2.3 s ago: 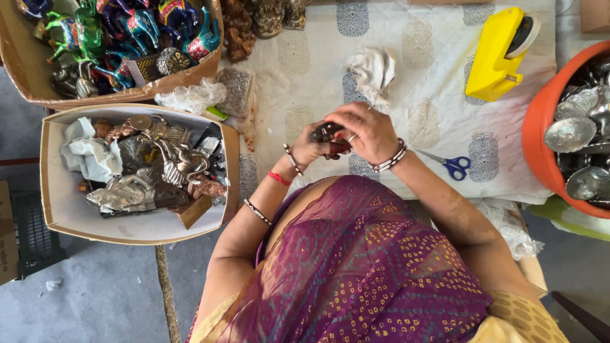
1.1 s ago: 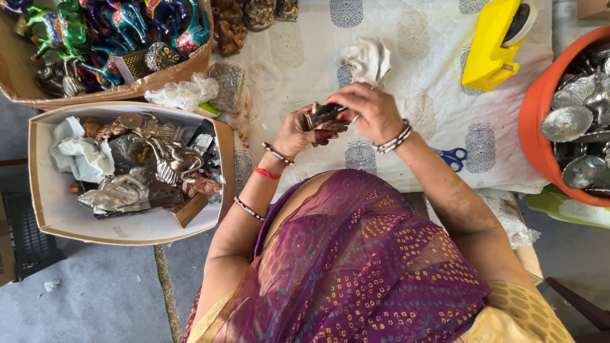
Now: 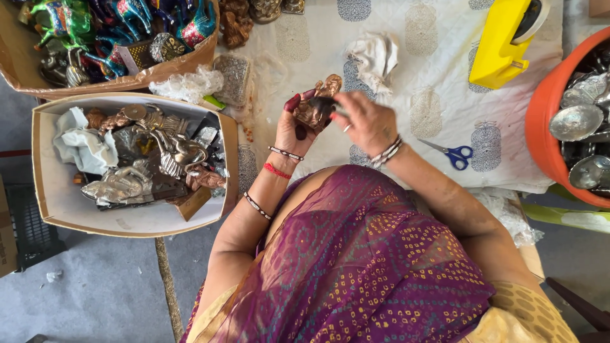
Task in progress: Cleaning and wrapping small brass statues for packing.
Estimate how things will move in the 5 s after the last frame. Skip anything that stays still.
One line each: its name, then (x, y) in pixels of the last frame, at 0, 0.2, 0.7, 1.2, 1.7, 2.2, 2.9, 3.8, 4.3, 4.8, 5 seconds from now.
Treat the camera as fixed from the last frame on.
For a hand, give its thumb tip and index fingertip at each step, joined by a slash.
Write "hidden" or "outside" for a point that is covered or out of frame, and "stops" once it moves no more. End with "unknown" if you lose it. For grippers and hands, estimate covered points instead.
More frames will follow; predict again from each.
small copper-coloured statue: (317, 105) (317, 106) (319, 104) (321, 107) (320, 120) (320, 121) (316, 120) (318, 121) (317, 118) (323, 113) (313, 114)
black brush: (327, 106) (337, 89) (339, 94) (335, 105) (326, 122) (326, 123) (335, 116) (326, 124) (323, 125) (324, 125) (338, 111)
left hand: (294, 96)/(313, 91) (296, 96)/(315, 90) (301, 93)/(320, 87) (301, 96)/(321, 95) (306, 94)/(333, 105) (309, 97)/(331, 110) (300, 96)/(328, 107) (304, 97)/(327, 109) (305, 95)/(328, 106) (309, 95)/(325, 101) (295, 93)/(318, 97)
right hand: (332, 113)/(338, 96) (342, 95)/(348, 79) (340, 101)/(350, 84) (335, 114)/(343, 93) (340, 117)/(329, 109) (335, 125)/(327, 113) (350, 117)/(342, 106) (336, 127)/(329, 114) (333, 128)/(324, 115) (336, 128)/(326, 114) (352, 114)/(348, 99)

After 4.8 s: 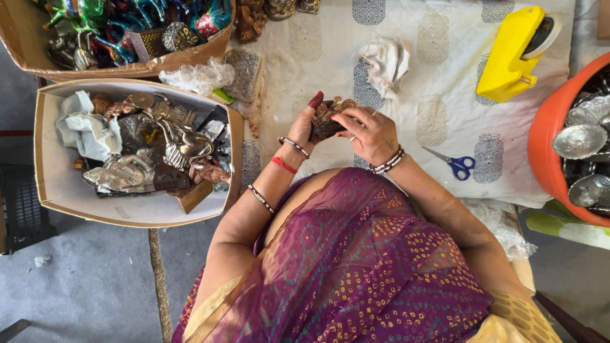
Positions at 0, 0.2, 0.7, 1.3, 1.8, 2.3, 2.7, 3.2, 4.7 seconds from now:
small copper-coloured statue: (330, 114) (320, 114) (320, 113) (325, 116) (321, 117) (332, 114) (341, 122) stops
black brush: (331, 127) (346, 113) (340, 116) (334, 124) (363, 120) (377, 122) (382, 122) (384, 125) (388, 126)
left hand: (317, 95)/(331, 103) (303, 92)/(326, 98) (304, 92)/(322, 98) (312, 97)/(330, 103) (313, 104)/(319, 103) (323, 108)/(325, 105) (277, 141)/(261, 127) (282, 124)/(270, 118) (272, 133)/(269, 128)
right hand: (342, 131)/(334, 116) (359, 117)/(357, 103) (351, 123)/(347, 108) (348, 126)/(341, 114) (369, 127)/(368, 112) (382, 127)/(383, 114) (386, 126)/(387, 112) stops

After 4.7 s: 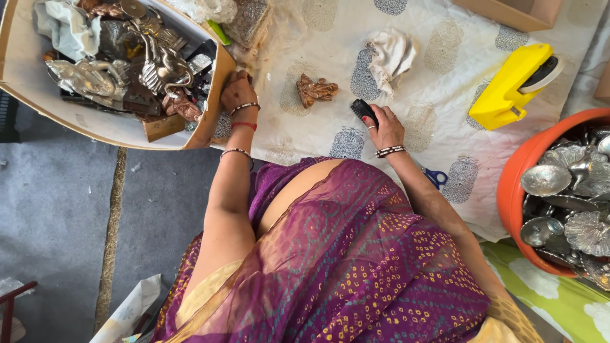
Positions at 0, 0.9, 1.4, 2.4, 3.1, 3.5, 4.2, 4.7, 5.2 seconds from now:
black brush: (364, 111) (369, 109) (383, 112) (443, 107) stops
crumpled clear bubble wrap: (205, 9) (205, 9) (205, 9) outside (360, 116) (361, 121) stops
green and yellow packet: (218, 32) (218, 32) (218, 32) (218, 32) (218, 32) (212, 5) outside outside outside
left hand: (249, 84)/(247, 78) outside/(414, 342) (316, 54)/(323, 37) outside (297, 53)/(280, 38) outside outside (37, 42)/(21, 21) (42, 16)/(21, 21)
right hand: (365, 117)/(371, 104) (371, 114)/(376, 102) (385, 118)/(391, 107) (386, 98)/(394, 89) (368, 114)/(374, 108) (368, 120)/(374, 117) stops

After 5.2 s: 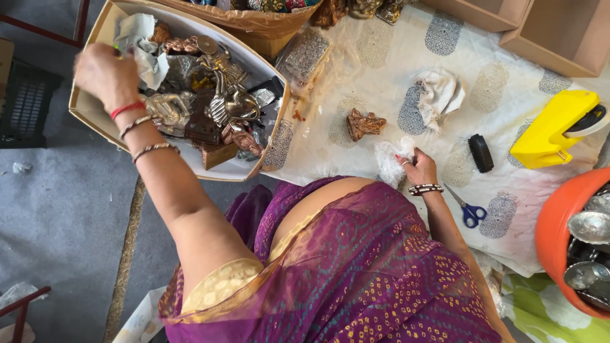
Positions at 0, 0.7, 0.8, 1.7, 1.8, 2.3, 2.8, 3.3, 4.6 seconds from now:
crumpled clear bubble wrap: (393, 159) (393, 158) (392, 159) (392, 155) (391, 156) (392, 154) (391, 155) (402, 141) (401, 142)
green and yellow packet: (118, 52) (111, 83) (111, 83) (111, 83) (111, 83) (111, 83) (111, 83) (111, 83) hidden
pale bluish-white wrapping sheet: (141, 48) (102, 58) (104, 66) (105, 68) (111, 69) (135, 65) (132, 66) (116, 94) (116, 94)
flat black rectangular box: hidden hidden hidden (134, 41) (134, 41) (134, 41) (134, 41) (134, 41) (129, 27)
left hand: (128, 54)/(111, 58) (40, 76)/outside (42, 85)/outside (106, 77)/(92, 71) (105, 67)/(99, 64) (152, 80)/(110, 71) (137, 66)/(88, 59) (309, 71)/(292, 43) (128, 37)/(126, 37)
right hand: (400, 157)/(407, 156) (399, 155)/(402, 151) (398, 156)/(407, 156) (398, 153)/(404, 152) (398, 154)/(404, 152) (398, 153)/(403, 150) (397, 154)/(402, 151) (411, 143)/(411, 133) (408, 143)/(410, 136)

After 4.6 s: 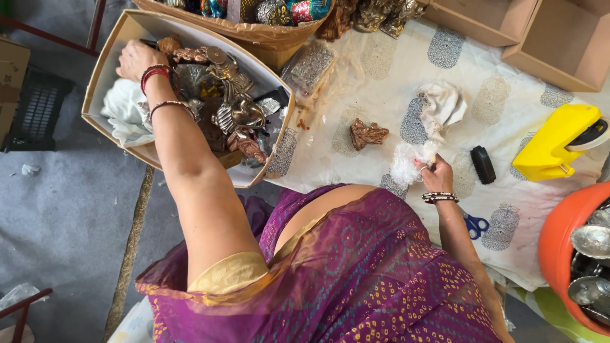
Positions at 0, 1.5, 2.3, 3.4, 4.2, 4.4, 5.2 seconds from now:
crumpled clear bubble wrap: (411, 161) (409, 163) (411, 163) (414, 146) (401, 167) (420, 157) (421, 138)
flat black rectangular box: (150, 46) (112, 80) (127, 70) stops
left hand: (146, 54)/(144, 53) (56, 93)/(50, 105) (138, 125)/(140, 115) (392, 156)/(399, 126) (392, 173)/(406, 148) (384, 153)/(390, 139) (392, 151)/(407, 141)
right hand: (417, 161)/(419, 155) (415, 162)/(417, 155) (415, 163)/(417, 155) (412, 147)/(417, 129) (404, 166)/(404, 160) (427, 162)/(430, 150) (400, 170)/(409, 154)

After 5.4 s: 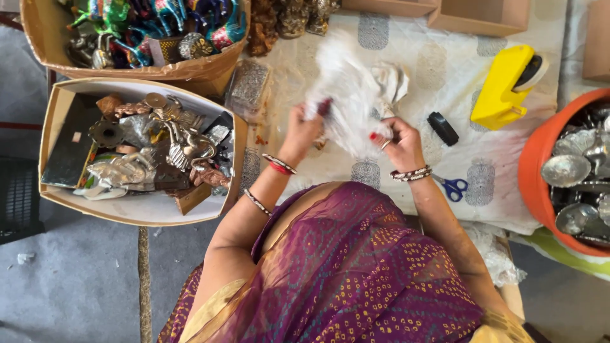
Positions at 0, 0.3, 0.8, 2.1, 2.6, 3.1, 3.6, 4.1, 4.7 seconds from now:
crumpled clear bubble wrap: (347, 93) (279, 68) (363, 110) (320, 139) (344, 155) (318, 129) (334, 136) (328, 132) (354, 145)
left hand: (323, 117)/(327, 109) (259, 82)/(257, 79) (323, 129)/(329, 101) (321, 125)/(321, 120) (340, 157)/(352, 149) (326, 111)/(329, 104) (340, 116)/(342, 111) (331, 111)/(334, 106) (355, 127)/(362, 126)
right hand: (371, 136)/(377, 129) (420, 120)/(422, 122) (393, 126)/(396, 120) (386, 135)/(390, 119) (379, 161)/(374, 143) (493, 230)/(506, 228) (431, 217)/(434, 212) (483, 229)/(478, 228) (393, 153)/(392, 144)

